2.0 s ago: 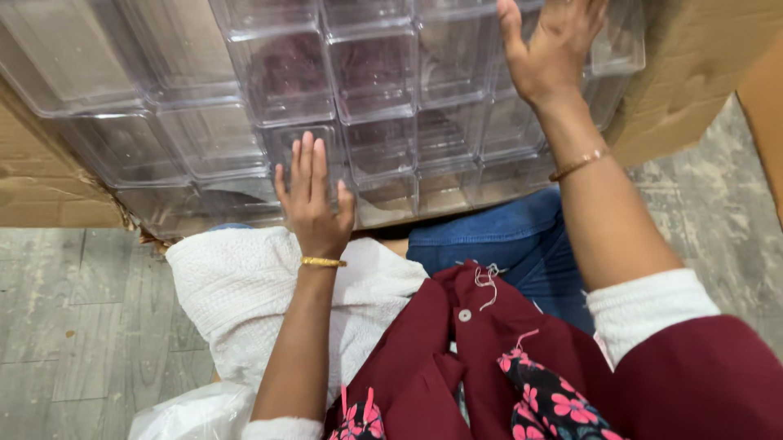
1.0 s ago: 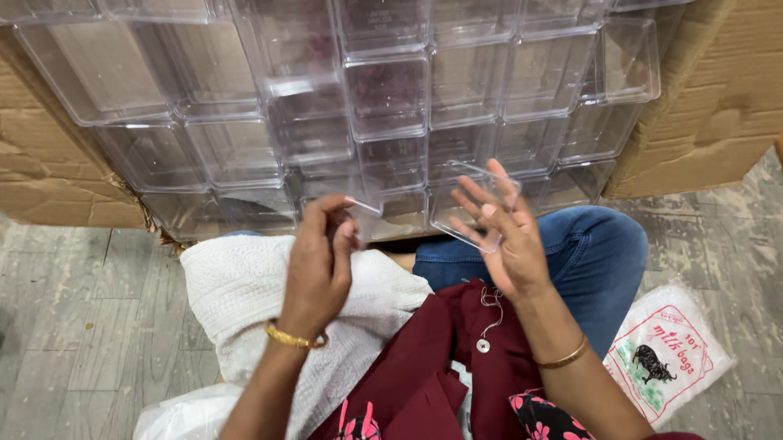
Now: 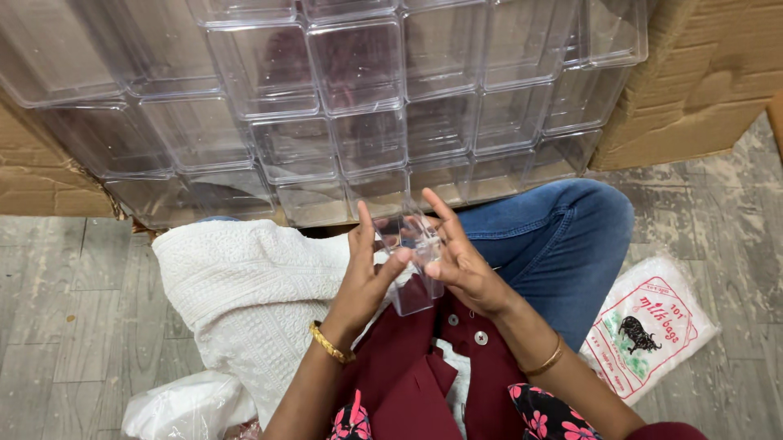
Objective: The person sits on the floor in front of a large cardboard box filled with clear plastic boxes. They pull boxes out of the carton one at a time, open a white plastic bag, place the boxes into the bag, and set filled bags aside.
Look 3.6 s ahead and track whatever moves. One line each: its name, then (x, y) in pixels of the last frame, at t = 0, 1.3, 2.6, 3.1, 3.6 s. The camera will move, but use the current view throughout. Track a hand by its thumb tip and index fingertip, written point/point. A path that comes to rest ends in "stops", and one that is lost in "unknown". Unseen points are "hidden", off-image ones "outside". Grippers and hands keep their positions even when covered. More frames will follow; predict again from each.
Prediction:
small clear plastic box: (407, 263) (386, 269) (426, 296) (428, 297) (414, 247)
clear plastic lid: (427, 251) (413, 270) (440, 282) (441, 286) (446, 241)
left hand: (398, 246)/(361, 202) (360, 227)/(395, 237) (397, 231)/(407, 210) (415, 248)/(424, 257) (419, 288)/(395, 228)
right hand: (430, 270)/(430, 192) (404, 319)/(403, 218) (438, 291)/(410, 243) (429, 260)/(408, 272) (572, 33)/outside

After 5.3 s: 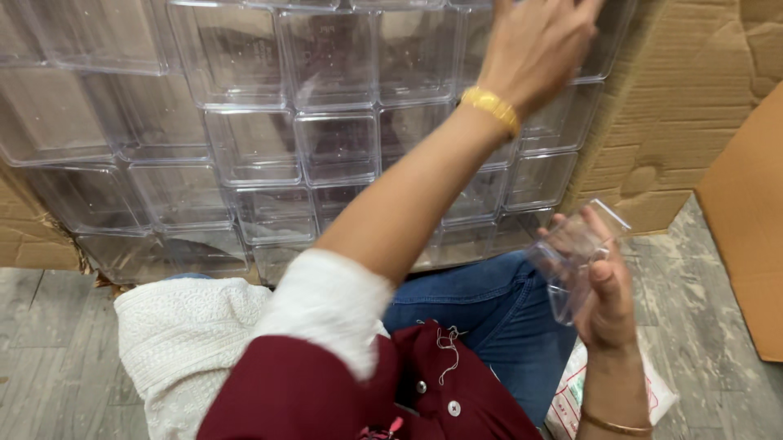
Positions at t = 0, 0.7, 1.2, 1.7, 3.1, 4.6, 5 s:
small clear plastic box: (568, 271) (396, 290) (398, 296) (404, 301) (354, 284) (350, 291) (350, 291)
clear plastic lid: (592, 232) (431, 295) (428, 294) (432, 302) hidden hidden hidden
clear packet of white bags: hidden hidden hidden hidden outside (396, 351) (395, 350)
right hand: (603, 266)/(581, 207) (440, 295)/(428, 257) (416, 352)/(441, 237) (411, 365)/(435, 248) (381, 302)/(412, 261) (442, 303)/(437, 287) (439, 307)/(440, 296)

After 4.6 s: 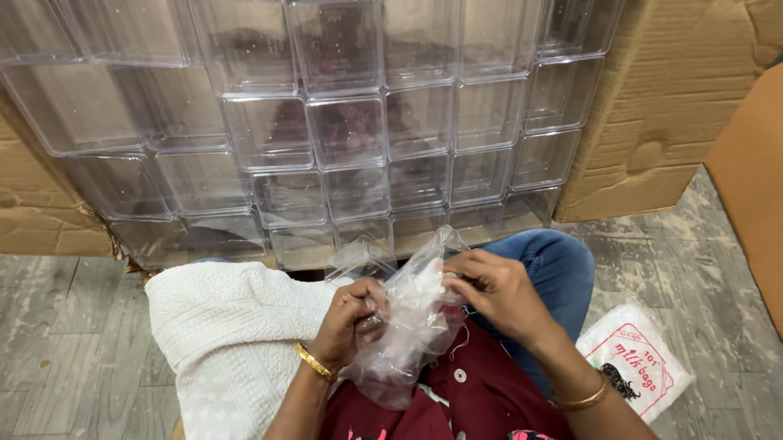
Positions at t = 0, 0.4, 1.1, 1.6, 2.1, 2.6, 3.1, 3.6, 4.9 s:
clear packet of white bags: (406, 320) (405, 320) (407, 331) (416, 342) (403, 307) stops
white plastic bag: hidden hidden (452, 273) (546, 222) (401, 242) (395, 259) (411, 213) (486, 170) (385, 203)
left hand: (373, 304)/(378, 312) (374, 302)/(384, 310) (423, 306)/(433, 270) (422, 325)/(430, 295) (374, 183)/(396, 186) (386, 235)/(393, 225) (318, 306)/(320, 303) (138, 328)/(112, 263) (360, 107)/(368, 132)
right hand: (450, 283)/(445, 267) (446, 287)/(447, 277) (475, 280)/(474, 268) (613, 175)/(612, 173) (402, 364)/(383, 351) (416, 203)/(399, 182) (490, 143)/(484, 144) (505, 132)/(484, 128) (478, 98)/(471, 129)

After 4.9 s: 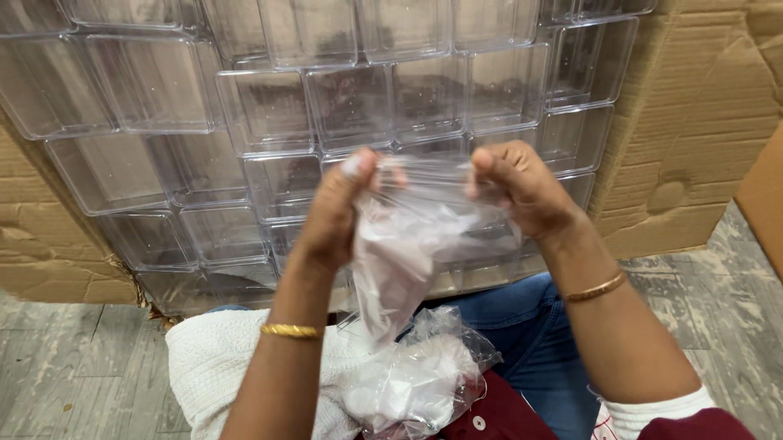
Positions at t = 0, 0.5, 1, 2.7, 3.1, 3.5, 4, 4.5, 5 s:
small clear plastic box: (376, 315) (376, 315) (376, 315) (376, 315) (376, 315) (403, 282) (433, 246) (425, 231) (398, 231)
white plastic bag: (398, 251) (380, 156) (373, 151) (439, 134) (396, 202) (427, 260) (341, 291) (356, 303) (351, 307)
thin white plastic piece: (471, 220) (466, 66) (461, 60) (521, 27) (464, 144) (570, 240) (671, 332) hidden hidden
left hand: (372, 160)/(380, 181) outside outside outside (383, 84)/(389, 80) (432, 93)/(433, 77) (422, 241)/(424, 213) (411, 250)/(397, 213) (380, 231)/(371, 220)

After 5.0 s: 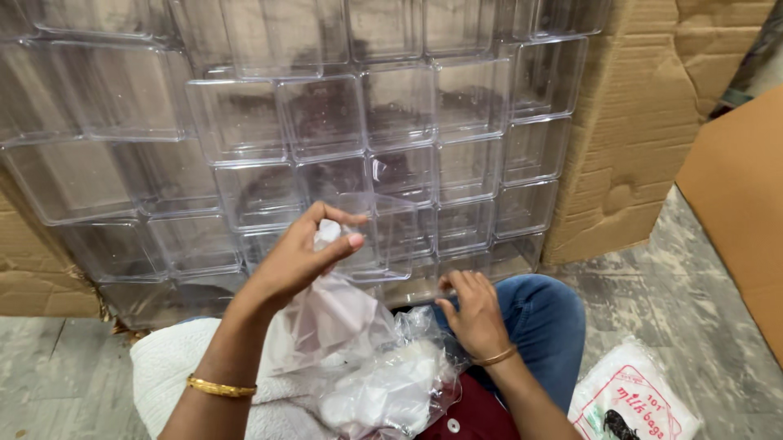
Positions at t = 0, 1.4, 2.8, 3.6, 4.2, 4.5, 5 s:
small clear plastic box: (373, 238) (406, 276) (413, 289) (428, 332) (443, 334) (447, 337) (440, 331)
clear plastic lid: hidden (444, 275) (445, 289) (455, 327) (469, 328) (473, 333) (464, 323)
white plastic bag: (328, 315) (368, 368) (372, 366) (377, 393) (382, 394) (380, 396) (387, 393)
left hand: (356, 238)/(348, 228) (392, 257)/(408, 255) (438, 349)/(451, 253) (438, 319)/(457, 284) (448, 306)/(471, 275) (450, 305)/(468, 282) (442, 298)/(461, 260)
right hand: (438, 298)/(444, 276) (431, 339)/(454, 223) (440, 349)/(445, 238) (454, 346)/(439, 254) (468, 319)/(432, 264) (469, 325)/(431, 271) (459, 298)/(427, 256)

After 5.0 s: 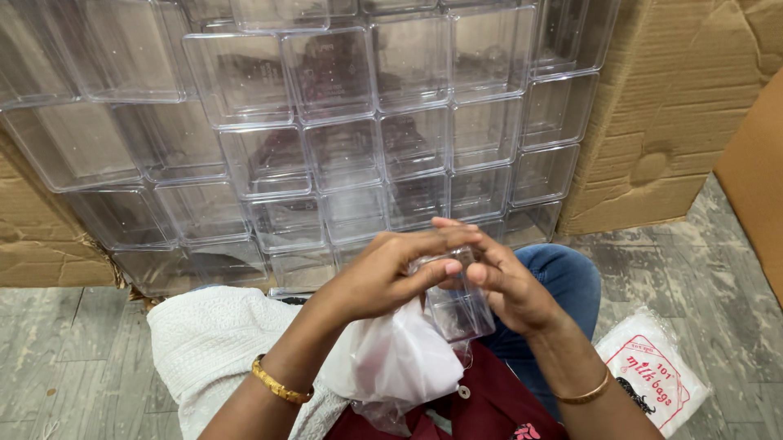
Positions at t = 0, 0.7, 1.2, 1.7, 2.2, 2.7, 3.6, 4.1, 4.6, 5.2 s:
small clear plastic box: (455, 301) (426, 261) (463, 288) (426, 256) (432, 259) (426, 251) (419, 255) (388, 248) (382, 261) (382, 249)
clear plastic lid: (477, 293) (444, 247) (484, 275) (502, 243) (471, 255) (490, 243) (448, 251) (401, 228) (393, 241) (393, 228)
white plastic bag: (401, 361) (389, 338) (428, 359) (408, 330) (407, 349) (399, 346) (386, 347) (375, 335) (363, 347) (375, 333)
left hand: (457, 268)/(476, 230) (403, 214)/(431, 206) (484, 320)/(444, 209) (446, 321)/(429, 189) (451, 331)/(453, 183) (446, 320)/(450, 173) (438, 321)/(438, 184) (358, 209)/(371, 190) (353, 219)/(362, 200) (352, 207)/(369, 203)
right hand: (474, 268)/(439, 226) (473, 292)/(446, 227) (476, 252)/(454, 208) (502, 294)/(515, 167) (468, 323)/(471, 190) (475, 314)/(483, 179) (449, 322)/(445, 193) (391, 294)/(414, 200) (423, 256)/(390, 218) (425, 232)/(396, 215)

